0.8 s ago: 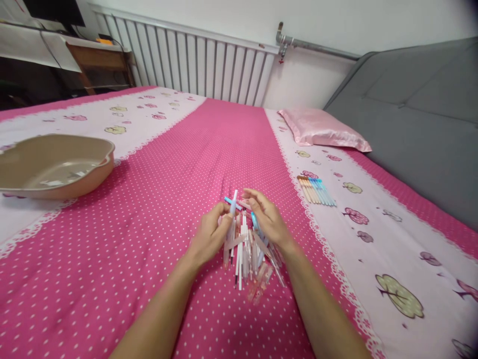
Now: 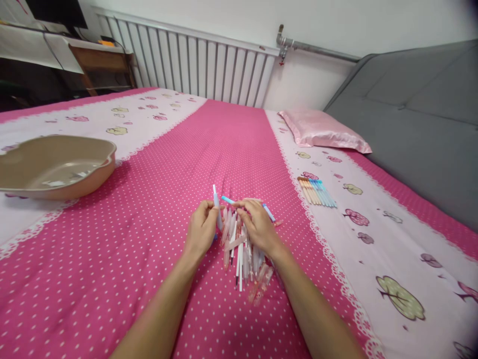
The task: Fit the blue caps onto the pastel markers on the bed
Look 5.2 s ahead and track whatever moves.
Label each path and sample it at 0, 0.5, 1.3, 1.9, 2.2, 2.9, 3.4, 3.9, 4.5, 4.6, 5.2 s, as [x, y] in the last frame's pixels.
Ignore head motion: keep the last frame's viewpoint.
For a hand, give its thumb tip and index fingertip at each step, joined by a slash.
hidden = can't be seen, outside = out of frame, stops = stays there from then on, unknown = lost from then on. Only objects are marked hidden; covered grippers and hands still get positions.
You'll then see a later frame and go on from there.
white pen refill: [214, 190] [225, 191] [250, 210] hidden hidden hidden hidden hidden hidden hidden hidden
pale lavender marker front section: [217, 205] [226, 207] [243, 224] stops
blue gradient marker barrel: [229, 200] [232, 207] [261, 193] [254, 196] stops
left hand: [217, 206]/[221, 210] [227, 209]/[229, 212] [243, 228]/[241, 233] [243, 225]/[240, 230] [244, 224]/[241, 229] [245, 223]/[241, 230] [244, 223]/[245, 230] stops
right hand: [238, 209]/[231, 207] [230, 218]/[232, 210] [256, 196]/[263, 176] [248, 203]/[254, 181] [247, 205]/[249, 184] [247, 206]/[243, 189] [249, 207]/[245, 189] [248, 205]/[250, 201] [249, 210]/[250, 197] [249, 210]/[249, 196] [248, 211]/[249, 203]

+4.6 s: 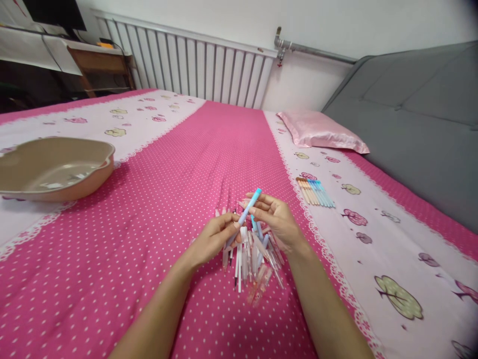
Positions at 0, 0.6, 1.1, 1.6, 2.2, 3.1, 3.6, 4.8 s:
left hand: [244, 224]/[245, 229] [246, 225]/[245, 229] [247, 227]/[246, 229] [244, 225]/[247, 231] [246, 226]/[249, 231] [248, 229]/[251, 231] [249, 227]/[252, 235] [250, 235]/[257, 240]
right hand: [248, 211]/[247, 197] [246, 212]/[247, 204] [246, 208]/[245, 205] [247, 210]/[244, 193] [246, 210]/[244, 196] [244, 216]/[242, 197] [246, 214]/[241, 197] [245, 225]/[238, 206]

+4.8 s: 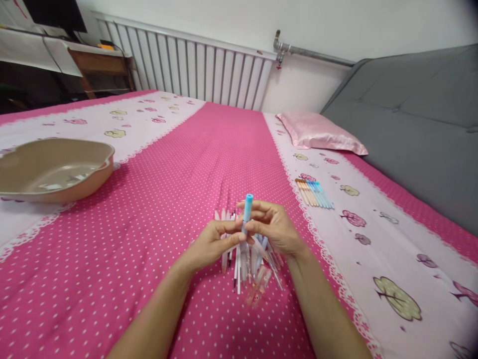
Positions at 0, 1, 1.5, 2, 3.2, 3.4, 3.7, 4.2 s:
pale lavender marker front section: [245, 228] [205, 203] [206, 203] [208, 203] [219, 206] [227, 216] [233, 220] [233, 219]
blue gradient marker barrel: [248, 207] [196, 176] [199, 177] [201, 177] [222, 186] [238, 200] [248, 208] [250, 206]
small blue end cap: hidden hidden hidden hidden [247, 203] [261, 195] [264, 194] [260, 196]
left hand: [249, 237]/[257, 241] [211, 200]/[208, 197] [213, 201]/[209, 198] [215, 201]/[211, 199] [225, 210]/[223, 209] [232, 219]/[232, 217] [235, 223]/[236, 220] [235, 223]/[236, 220]
right hand: [244, 227]/[237, 207] [216, 244]/[205, 236] [205, 260]/[196, 254] [209, 252]/[202, 248] [249, 203]/[246, 200] [262, 194]/[262, 191] [266, 192]/[265, 190] [261, 196]/[260, 191]

